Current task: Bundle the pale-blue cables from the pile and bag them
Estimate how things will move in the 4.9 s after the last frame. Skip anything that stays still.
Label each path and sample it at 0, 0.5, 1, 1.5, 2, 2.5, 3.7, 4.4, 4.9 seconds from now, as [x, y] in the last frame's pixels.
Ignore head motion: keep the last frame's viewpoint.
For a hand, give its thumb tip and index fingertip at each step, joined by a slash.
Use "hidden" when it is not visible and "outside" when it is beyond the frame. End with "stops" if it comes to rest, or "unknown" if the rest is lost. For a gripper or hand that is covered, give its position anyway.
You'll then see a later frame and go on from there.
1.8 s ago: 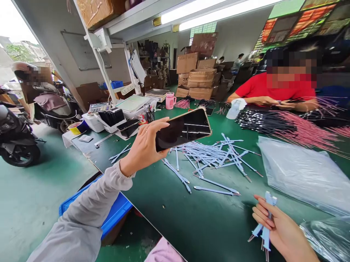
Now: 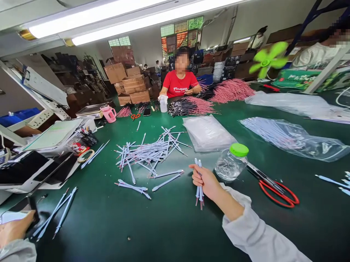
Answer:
bundle of pale-blue cables: [199, 183] [201, 184] [182, 186] [204, 179] [208, 175] [206, 176] [194, 185] [193, 189] [194, 185]
handful of pale-blue cables: hidden hidden hidden hidden hidden hidden [151, 149] [150, 138] [172, 179]
pair of pale-blue cables: [167, 178] [171, 176] [171, 168] [182, 183] [183, 184] [184, 185] hidden hidden hidden
right hand: [193, 165]/[191, 167] [194, 164]/[190, 168] [178, 188]/[171, 184] [192, 164]/[194, 168] [196, 161]/[203, 169] [196, 159]/[196, 166] [186, 167]/[187, 171] [186, 169]/[185, 174] [189, 168]/[193, 175]

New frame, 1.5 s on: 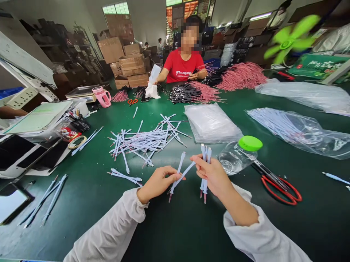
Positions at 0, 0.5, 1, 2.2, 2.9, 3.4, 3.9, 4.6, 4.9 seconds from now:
bundle of pale-blue cables: [205, 172] [209, 168] [207, 170] [192, 178] [191, 182] [193, 179] [214, 162] [191, 165] [191, 179]
handful of pale-blue cables: hidden hidden hidden [147, 137] [146, 125] [169, 173] [165, 178] [161, 175] [167, 177]
left hand: [181, 174]/[183, 179] [182, 183]/[183, 186] [183, 184]/[183, 187] [162, 156]/[165, 156] [146, 129]/[144, 129] [177, 171]/[173, 175] [173, 179]/[172, 183] [170, 177]/[171, 177] [174, 179]/[177, 179]
right hand: [192, 156]/[194, 160] [197, 153]/[204, 162] [198, 151]/[197, 159] [185, 159]/[186, 163] [185, 161]/[183, 166] [189, 160]/[192, 168] [204, 148]/[198, 150] [185, 168]/[182, 165] [185, 159]/[186, 166]

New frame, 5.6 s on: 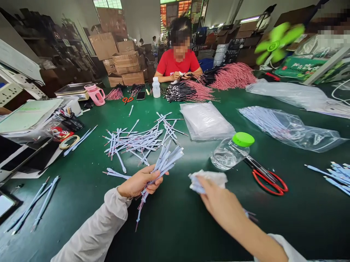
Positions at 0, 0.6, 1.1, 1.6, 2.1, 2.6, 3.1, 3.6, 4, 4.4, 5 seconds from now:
bundle of pale-blue cables: [201, 188] [208, 149] [183, 174] [193, 163] [200, 161] [188, 138] [183, 164] [172, 176] [181, 157] [173, 184] outside
handful of pale-blue cables: [159, 169] [169, 181] [163, 167] [166, 168] [162, 170] [161, 165] [158, 167] [156, 169] hidden hidden hidden
crumpled white rag: [211, 179] [211, 172] stops
left hand: [161, 172]/[167, 174] [168, 188]/[175, 191] [170, 170]/[169, 174] [172, 174]/[170, 178] [169, 171]/[171, 174] [165, 169]/[164, 174] [164, 169]/[164, 173] [164, 165]/[169, 170] [167, 175]/[174, 173] [162, 148]/[164, 139] [164, 221]/[176, 198]
right hand: [203, 199]/[194, 184] [199, 140]/[198, 145] [172, 163]/[174, 165] [186, 149]/[183, 153] [190, 145]/[195, 150] [189, 143]/[189, 142] [175, 145]/[177, 153] [162, 160]/[165, 165] [177, 144]/[180, 152] [158, 174]/[160, 173] outside

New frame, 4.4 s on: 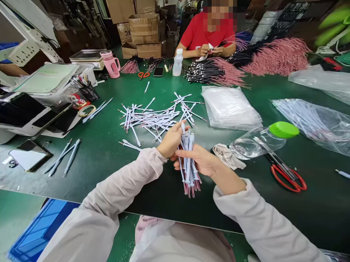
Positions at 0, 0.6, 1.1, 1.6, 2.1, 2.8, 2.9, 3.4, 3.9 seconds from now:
bundle of pale-blue cables: [189, 162] [195, 253] [205, 249] [196, 205] [196, 218] [191, 204] [193, 206] [192, 207] [191, 204]
left hand: [182, 127]/[184, 119] [185, 189]/[196, 173] [223, 252]/[236, 250] [227, 231]/[218, 216] [207, 211]/[213, 193] [207, 203]/[208, 195] [208, 203]/[208, 196] [208, 204]/[209, 197] [203, 193]/[207, 192]
right hand: [177, 150]/[177, 150] outside outside [193, 243]/[188, 236] [212, 228]/[183, 239] [215, 188]/[211, 185] [210, 183]/[211, 186] [202, 181]/[201, 181] [213, 177]/[210, 183]

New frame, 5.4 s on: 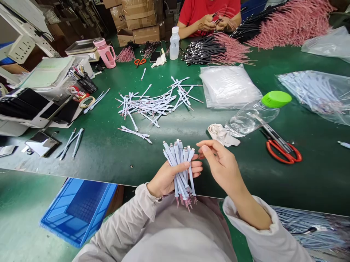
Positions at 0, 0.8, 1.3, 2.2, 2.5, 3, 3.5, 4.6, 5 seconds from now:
bundle of pale-blue cables: [182, 172] [183, 176] [184, 172] [177, 163] [187, 159] [187, 159] [188, 153] [192, 159] [192, 164]
left hand: [191, 163]/[197, 157] [188, 161]/[196, 153] [197, 168]/[197, 160] [184, 156]/[184, 147] [193, 148]/[194, 141] [193, 150]/[198, 147] [198, 146]/[199, 148] [203, 153]/[207, 149] [203, 154]/[205, 152]
right hand: [203, 148]/[197, 148] [191, 170]/[193, 173] [200, 161]/[200, 167] outside [260, 163]/[245, 163] [187, 169]/[189, 177] [185, 169]/[186, 154] [189, 174]/[184, 168] [198, 175]/[184, 167]

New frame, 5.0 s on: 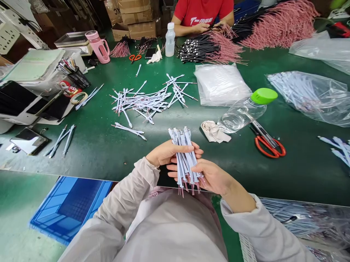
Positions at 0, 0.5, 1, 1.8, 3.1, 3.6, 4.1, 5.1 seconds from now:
bundle of pale-blue cables: [185, 159] [191, 160] [218, 134] [263, 126] [257, 80] [255, 81] [252, 82] [270, 113]
clear plastic bag: [222, 84] [222, 84] [222, 84] [232, 78] [277, 52] [297, 54] [216, 92] [265, 105]
left hand: [195, 149]/[198, 147] [203, 149]/[205, 153] [206, 108]/[211, 109] [229, 87]/[229, 82] [266, 63]/[267, 69] [268, 87]/[263, 96] outside [239, 107]/[252, 112]
right hand: [190, 170]/[177, 162] [182, 162]/[179, 170] [210, 128]/[210, 126] [253, 118]/[251, 117] [236, 75]/[233, 77] unknown

